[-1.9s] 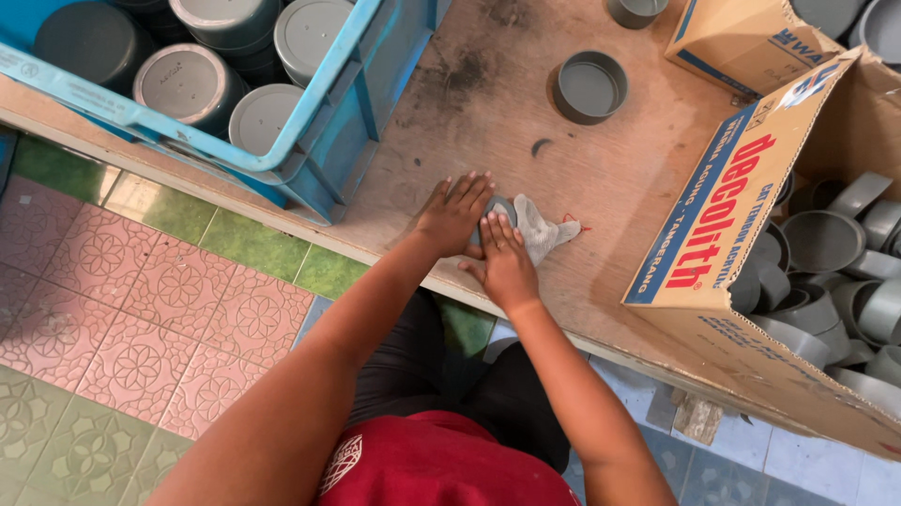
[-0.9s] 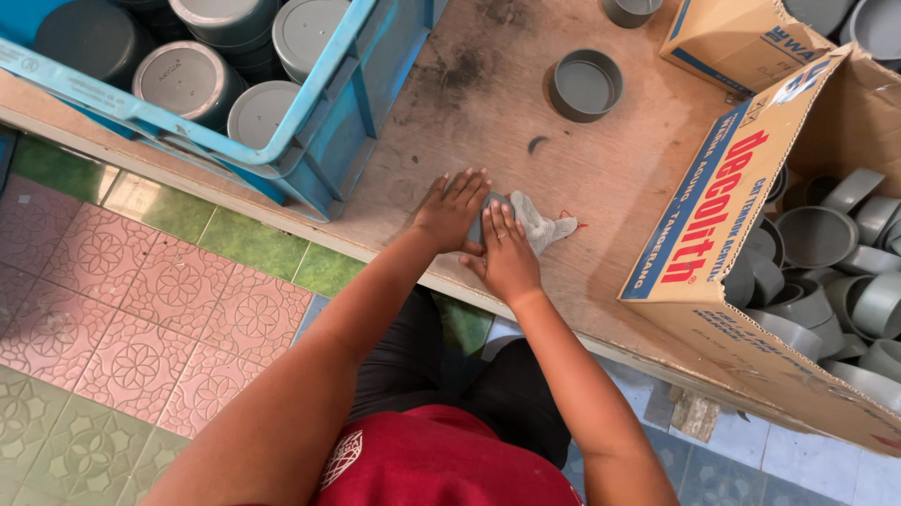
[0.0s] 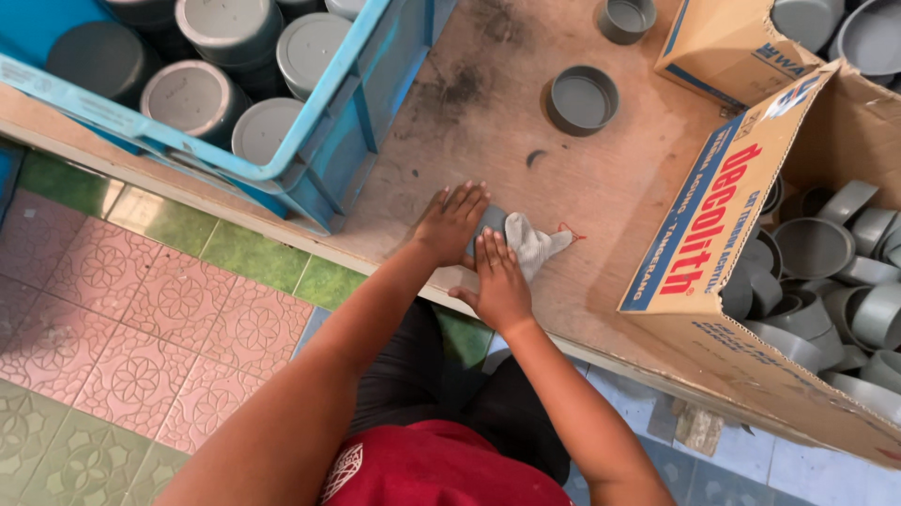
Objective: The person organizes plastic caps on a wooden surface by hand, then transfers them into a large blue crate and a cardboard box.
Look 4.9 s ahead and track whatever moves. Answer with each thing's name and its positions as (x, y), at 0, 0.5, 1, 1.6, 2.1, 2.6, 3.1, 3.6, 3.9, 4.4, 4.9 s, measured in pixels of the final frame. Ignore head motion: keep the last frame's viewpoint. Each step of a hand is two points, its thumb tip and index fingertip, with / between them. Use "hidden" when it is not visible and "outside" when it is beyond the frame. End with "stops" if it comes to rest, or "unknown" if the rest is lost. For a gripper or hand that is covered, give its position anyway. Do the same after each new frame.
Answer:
left hand: (474, 265)/(486, 196) (478, 266)/(485, 197) (481, 270)/(485, 195) (478, 265)/(484, 199) (482, 267)/(486, 201) (480, 261)/(486, 199) (478, 263)/(488, 197) (475, 258)/(467, 198) (483, 267)/(470, 199) stops
right hand: (446, 296)/(479, 239) (463, 282)/(477, 243) (478, 264)/(492, 229) (459, 283)/(475, 244) (467, 286)/(481, 246) (462, 270)/(483, 230) (464, 256)/(489, 214) (459, 267)/(480, 229) (470, 236)/(493, 205) (453, 251)/(475, 211) (454, 278)/(474, 234)

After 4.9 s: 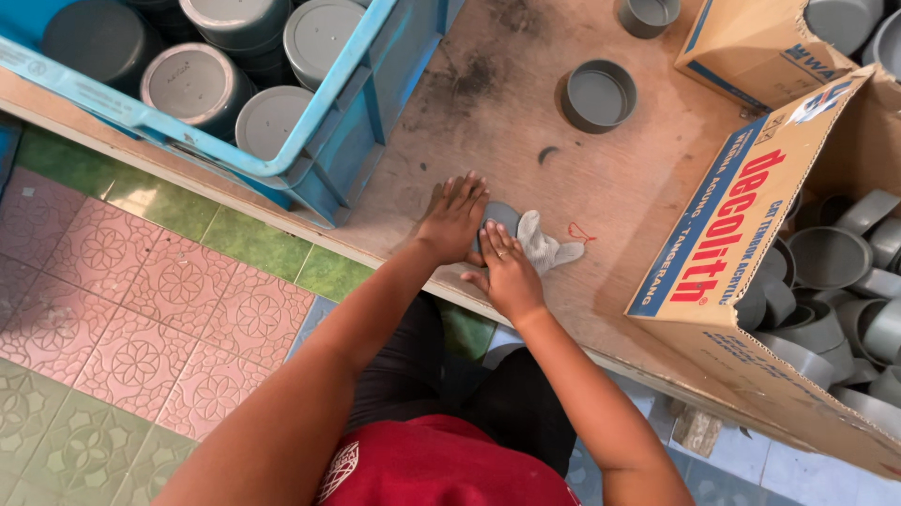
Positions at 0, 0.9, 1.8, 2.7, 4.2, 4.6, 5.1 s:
left hand: (478, 261)/(485, 194) (479, 252)/(490, 186) (481, 257)/(481, 185) (480, 247)/(480, 184) (475, 253)/(496, 190) (472, 249)/(498, 191) (483, 254)/(489, 173)
right hand: (459, 276)/(481, 231) (470, 254)/(488, 217) (471, 243)/(488, 208) (464, 257)/(490, 215) (461, 285)/(474, 237) (470, 288)/(471, 240) (479, 255)/(487, 217)

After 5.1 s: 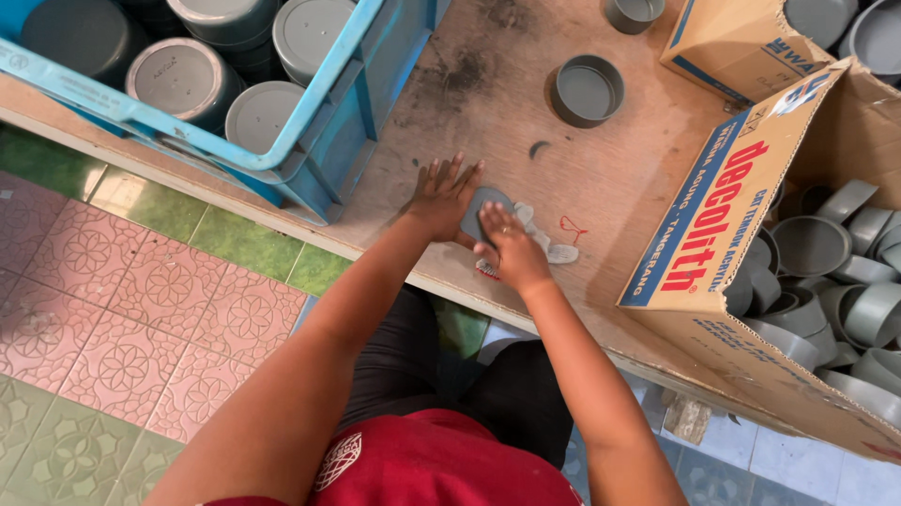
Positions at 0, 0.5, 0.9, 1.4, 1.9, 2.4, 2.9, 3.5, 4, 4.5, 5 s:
left hand: (477, 248)/(480, 167) (476, 244)/(470, 163) (474, 243)/(471, 165) (464, 238)/(475, 175) (464, 242)/(457, 176) (466, 235)/(457, 171) (478, 240)/(463, 172) (467, 231)/(460, 176) (474, 241)/(461, 181) (473, 242)/(480, 172) (482, 239)/(472, 172)
right hand: (472, 249)/(479, 212) (468, 216)/(481, 184) (459, 222)/(476, 188) (456, 238)/(479, 201) (455, 253)/(476, 216) (461, 247)/(477, 211) (458, 227)/(478, 192) (450, 241)/(467, 203) (473, 221)/(471, 200) (480, 213)/(484, 191) (472, 209)/(485, 186)

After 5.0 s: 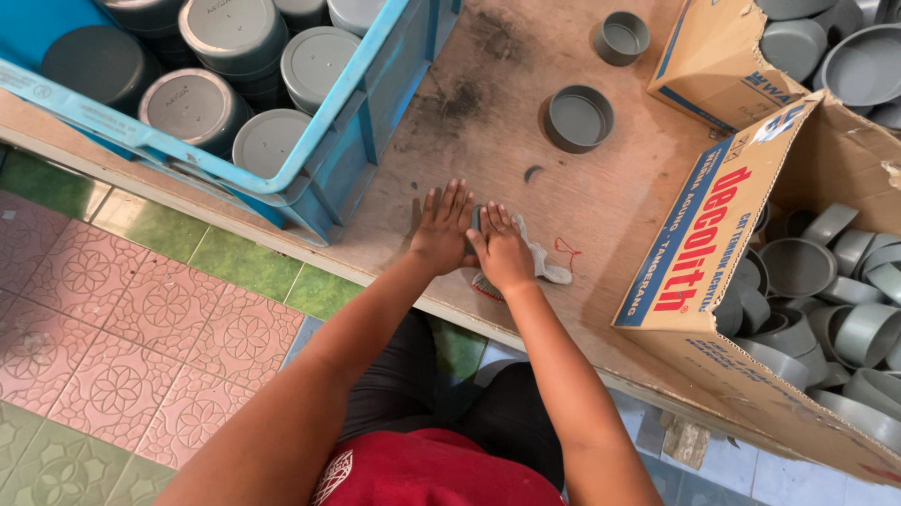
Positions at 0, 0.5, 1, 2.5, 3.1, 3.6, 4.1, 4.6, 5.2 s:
left hand: (480, 261)/(470, 197) (471, 254)/(470, 195) (476, 274)/(481, 205) (472, 282)/(475, 192) (474, 279)/(477, 193) (480, 271)/(467, 197) (472, 271)/(479, 197) (466, 260)/(468, 187) (474, 265)/(473, 187)
right hand: (469, 232)/(482, 210) (454, 265)/(470, 224) (465, 276)/(472, 235) (467, 285)/(463, 254) (470, 298)/(468, 259) (473, 262)/(481, 225) (470, 250)/(488, 213) (446, 255)/(461, 214) (467, 253)/(488, 217)

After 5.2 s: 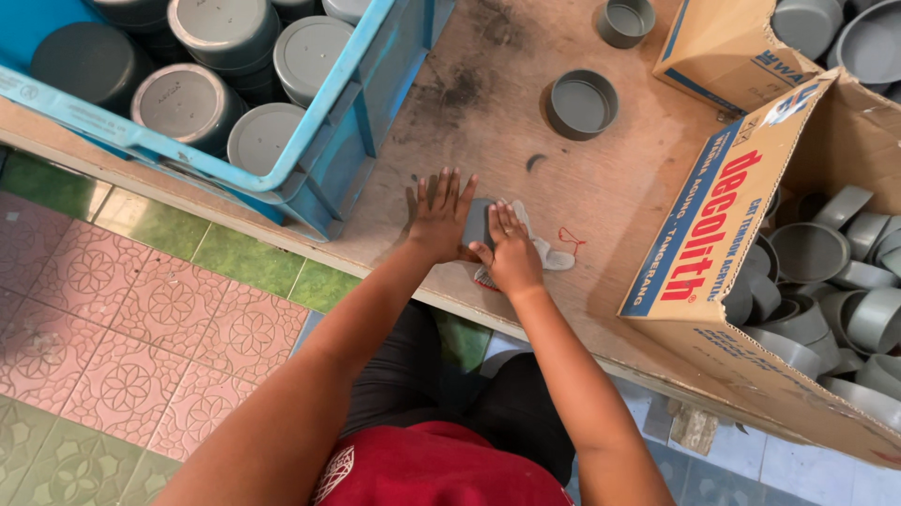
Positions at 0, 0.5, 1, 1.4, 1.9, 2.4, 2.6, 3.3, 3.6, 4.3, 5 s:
left hand: (476, 257)/(473, 177) (466, 251)/(471, 176) (473, 265)/(476, 176) (480, 260)/(472, 182) (473, 262)/(477, 191) (475, 259)/(467, 185) (468, 259)/(471, 182) (468, 248)/(465, 189) (468, 244)/(463, 189) (464, 256)/(466, 181) (473, 263)/(489, 188)
right hand: (469, 245)/(489, 208) (453, 256)/(477, 211) (459, 278)/(464, 231) (466, 243)/(471, 205) (463, 239)/(482, 201) (453, 273)/(470, 225) (457, 248)/(475, 207) (455, 254)/(469, 214) (451, 259)/(466, 215) (447, 250)/(463, 208) (460, 271)/(473, 228)

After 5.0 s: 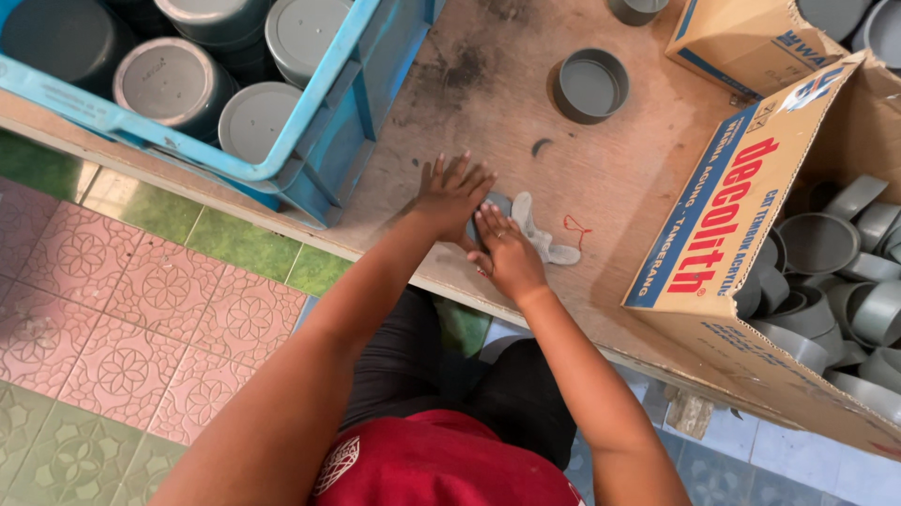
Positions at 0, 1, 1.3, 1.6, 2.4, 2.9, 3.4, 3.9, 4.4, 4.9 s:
left hand: (476, 251)/(492, 173) (476, 256)/(477, 171) (482, 254)/(475, 172) (485, 259)/(475, 172) (477, 253)/(475, 173) (477, 245)/(474, 177) (473, 243)/(476, 181) (475, 256)/(466, 176) (482, 263)/(477, 170) (482, 255)/(475, 171)

